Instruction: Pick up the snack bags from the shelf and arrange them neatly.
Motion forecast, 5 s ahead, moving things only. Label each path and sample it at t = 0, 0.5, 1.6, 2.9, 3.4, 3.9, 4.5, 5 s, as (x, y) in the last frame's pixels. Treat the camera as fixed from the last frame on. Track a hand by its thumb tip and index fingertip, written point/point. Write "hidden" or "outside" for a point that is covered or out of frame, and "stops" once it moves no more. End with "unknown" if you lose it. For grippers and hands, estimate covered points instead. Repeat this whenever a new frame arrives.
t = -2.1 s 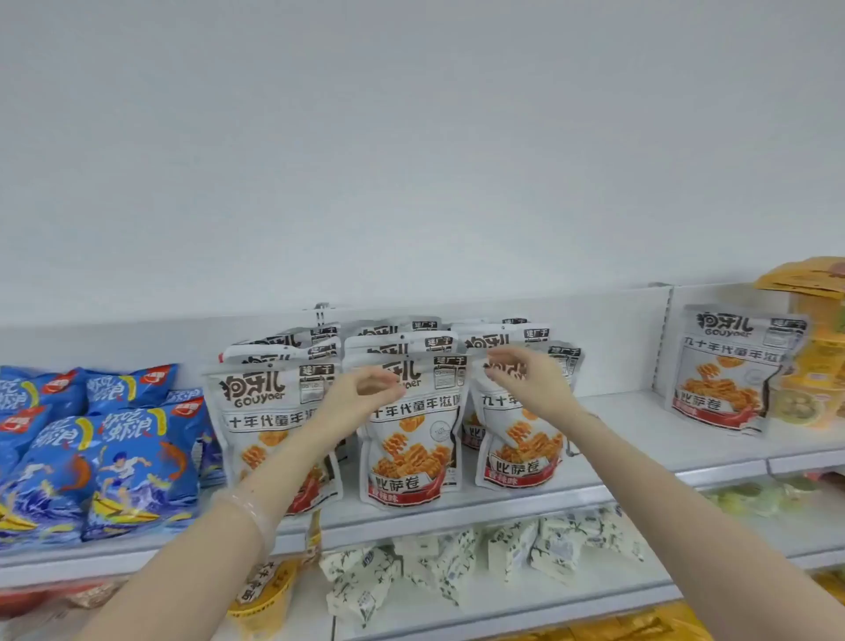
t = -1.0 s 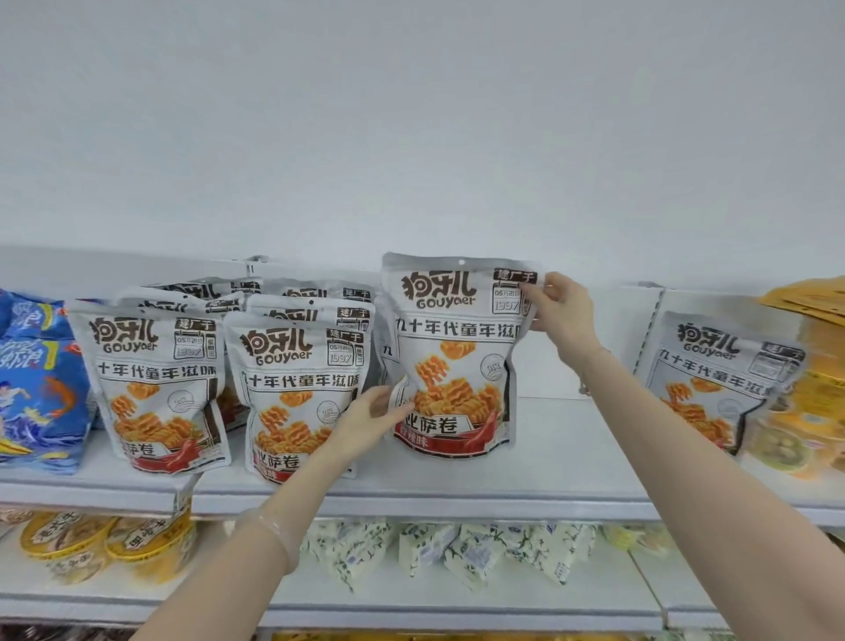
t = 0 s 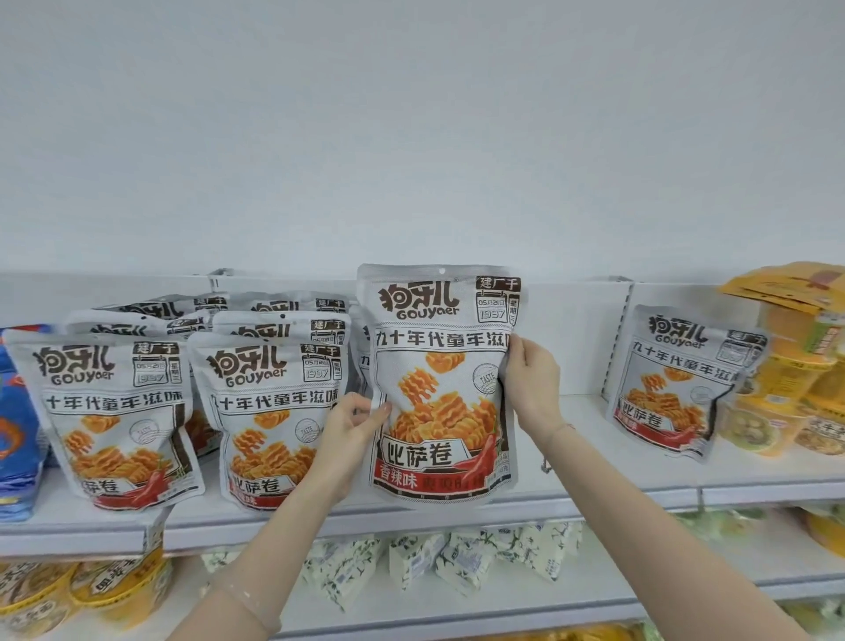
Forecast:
white Gouyaer snack bag: (440, 383) (439, 383) (420, 412) (411, 426) stops
white Gouyaer snack bag: (409, 324) (409, 324) (409, 324) (407, 329) (434, 262) (447, 211) (416, 248) (419, 243)
left hand: (388, 401)/(381, 415) (379, 401)/(362, 413) (393, 411)/(377, 406) (362, 346)/(364, 339) (362, 275)/(337, 261) (371, 197)/(386, 228) (341, 219)/(348, 234) (342, 233)/(343, 246)
right hand: (518, 334)/(515, 369) (512, 336)/(502, 361) (476, 382)/(464, 395) (447, 328)/(449, 317) (485, 185)/(487, 185) (535, 104)/(544, 99) (485, 207)/(483, 222) (495, 206)/(499, 220)

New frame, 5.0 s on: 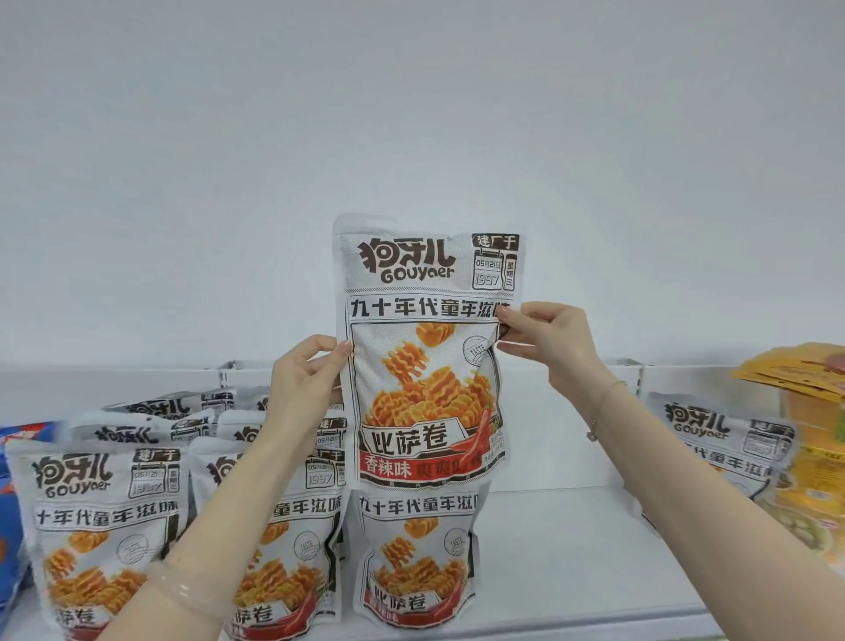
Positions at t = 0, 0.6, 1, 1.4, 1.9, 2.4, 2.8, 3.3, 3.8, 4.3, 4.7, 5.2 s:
white Gouyaer snack bag: (425, 350) (428, 323) (421, 394) (419, 420) (411, 422) stops
white Gouyaer snack bag: (405, 406) (405, 406) (405, 406) (405, 406) (405, 406) (395, 363) (410, 295) (423, 321) (368, 336) (351, 348) (383, 288) (416, 316)
left hand: (350, 343)/(350, 356) (374, 292)/(366, 286) (373, 365)/(366, 349) (372, 411)/(365, 405) (379, 411)/(371, 412) (368, 381)/(363, 386) (368, 327)/(347, 317) (372, 316)/(354, 329) (326, 326)/(308, 346) (318, 339)/(302, 354) (355, 273)/(335, 268) (378, 299)/(365, 302)
right hand: (498, 312)/(502, 325) (484, 303)/(487, 311) (468, 392)/(475, 391) (464, 444)/(481, 452) (443, 378)/(451, 388) (441, 381)/(448, 387) (468, 232)/(474, 237) (503, 227)/(502, 240) (474, 317)/(461, 344) (464, 331)/(452, 351) (467, 283)/(454, 292) (456, 263)/(465, 249)

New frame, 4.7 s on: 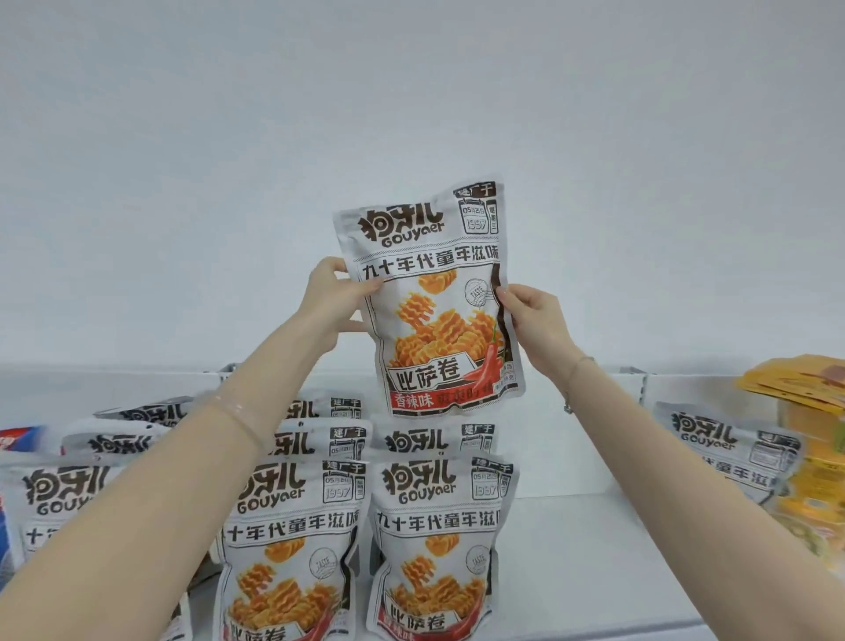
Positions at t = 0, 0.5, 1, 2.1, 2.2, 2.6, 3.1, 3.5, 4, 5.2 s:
white Gouyaer snack bag: (433, 299) (443, 329) (429, 383) (443, 406) stops
white Gouyaer snack bag: (288, 551) (288, 551) (288, 551) (288, 551) (288, 551) (282, 542) (296, 460) (286, 459) (283, 470) (274, 550)
left hand: (384, 278)/(361, 272) (396, 303)/(383, 306) (393, 360)/(390, 353) (361, 354)/(359, 357) (335, 357)/(333, 361) (215, 401)/(219, 399) (198, 461)/(190, 473) (181, 447)/(179, 466) (176, 465)/(161, 486) (207, 480)/(197, 452)
right hand: (496, 291)/(483, 300) (479, 269)/(486, 255) (460, 352)/(463, 350) (377, 391)/(381, 388) (334, 439)/(347, 429) (288, 461)/(324, 457) (308, 362)/(346, 377) (338, 417)/(330, 437) (354, 417)/(354, 448) (346, 515)/(356, 544)

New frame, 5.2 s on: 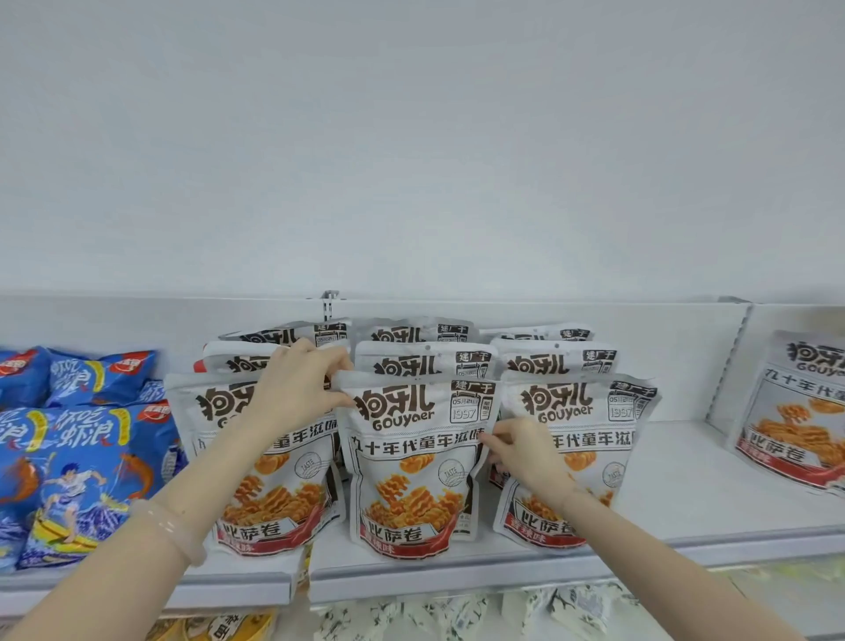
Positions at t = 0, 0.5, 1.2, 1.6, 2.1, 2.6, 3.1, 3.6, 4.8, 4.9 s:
white Gouyaer snack bag: (422, 361) (422, 361) (411, 333) (431, 243) (426, 247) (433, 227) (429, 240) (418, 321) (421, 360) (421, 360)
left hand: (362, 398)/(348, 373) (368, 401)/(361, 368) (351, 336)/(322, 302) (377, 255)/(363, 258) (368, 253)/(343, 269) (370, 237)/(340, 253) (381, 212)/(344, 176) (379, 266)/(372, 255) (392, 308)/(386, 312) (383, 309)/(378, 312)
right hand: (481, 434)/(494, 459) (491, 373)/(509, 403) (450, 283)/(456, 278) (502, 146)/(512, 143) (499, 249)/(492, 253) (519, 224)/(511, 227) (504, 235)/(495, 236) (473, 286)/(478, 248) (457, 330)/(458, 322) (455, 324)/(454, 324)

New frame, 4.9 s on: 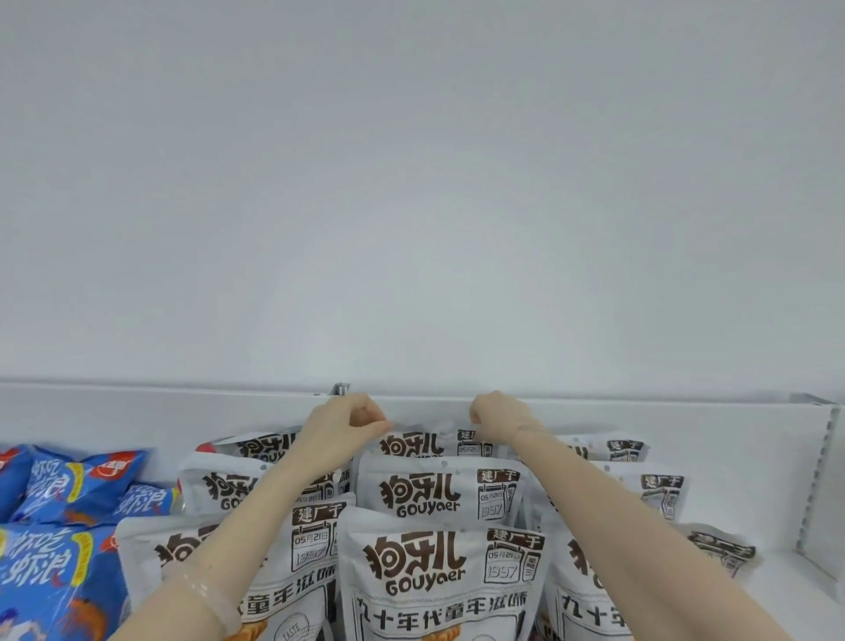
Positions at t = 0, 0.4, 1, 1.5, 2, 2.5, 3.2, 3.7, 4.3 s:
white Gouyaer snack bag: (429, 441) (446, 394) (475, 338) (465, 356) (460, 316) (448, 340) (438, 424) (437, 444) (418, 457)
left hand: (395, 422)/(389, 425) (371, 399)/(340, 374) (390, 288)/(398, 313) (375, 306)/(376, 321) (377, 272)/(382, 287) (382, 281)/(360, 257) (380, 403)/(378, 409) (374, 433)/(377, 436) (300, 397)/(299, 397)
right hand: (480, 429)/(479, 429) (493, 321)/(497, 325) (562, 213)/(573, 217) (553, 281)/(543, 294) (540, 265)/(536, 279) (512, 296)/(505, 308) (491, 404)/(495, 408) (497, 425)/(491, 424) (372, 439)/(374, 427)

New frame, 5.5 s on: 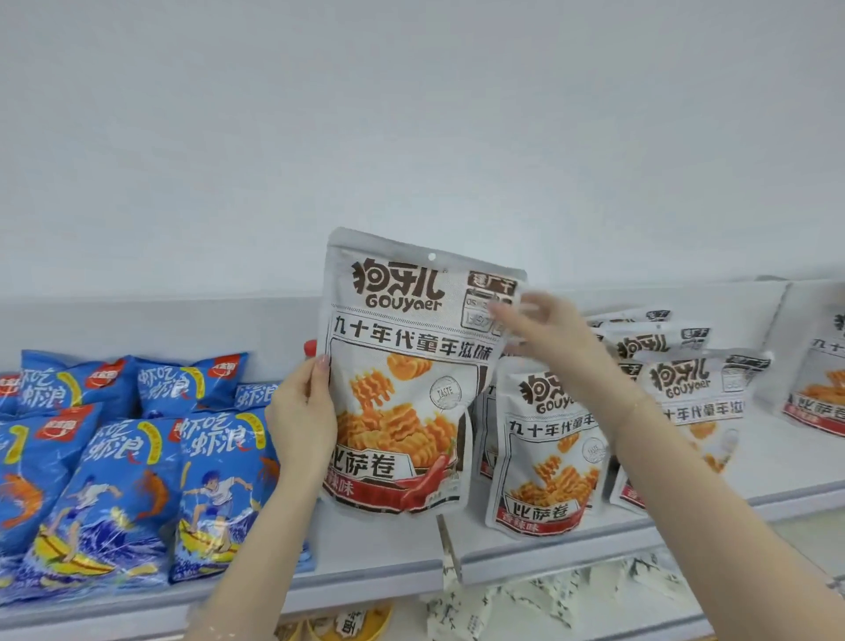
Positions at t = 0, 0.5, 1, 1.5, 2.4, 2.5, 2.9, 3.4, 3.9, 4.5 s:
white Gouyaer snack bag: (407, 377) (400, 373) (396, 367) (404, 425) (407, 448) stops
white Gouyaer snack bag: (404, 351) (404, 351) (404, 351) (404, 351) (404, 351) (400, 353) (391, 346) (414, 263) (410, 238) (414, 235)
left hand: (318, 356)/(333, 389) (309, 362)/(325, 397) (306, 365)/(330, 381) (336, 430)/(353, 433) (328, 393)/(320, 375) (315, 351)/(309, 336) (327, 320)/(319, 308) (354, 254)/(357, 249) (346, 212)/(354, 212) (336, 217)/(352, 215)
right hand: (486, 304)/(491, 303) (460, 382)/(477, 384) (467, 375)/(492, 376) (470, 428)/(467, 431) (437, 307)/(442, 307) (419, 339)/(455, 337) (423, 333)/(433, 319) (466, 179)/(488, 173) (479, 207)/(469, 213) (484, 198)/(473, 197)

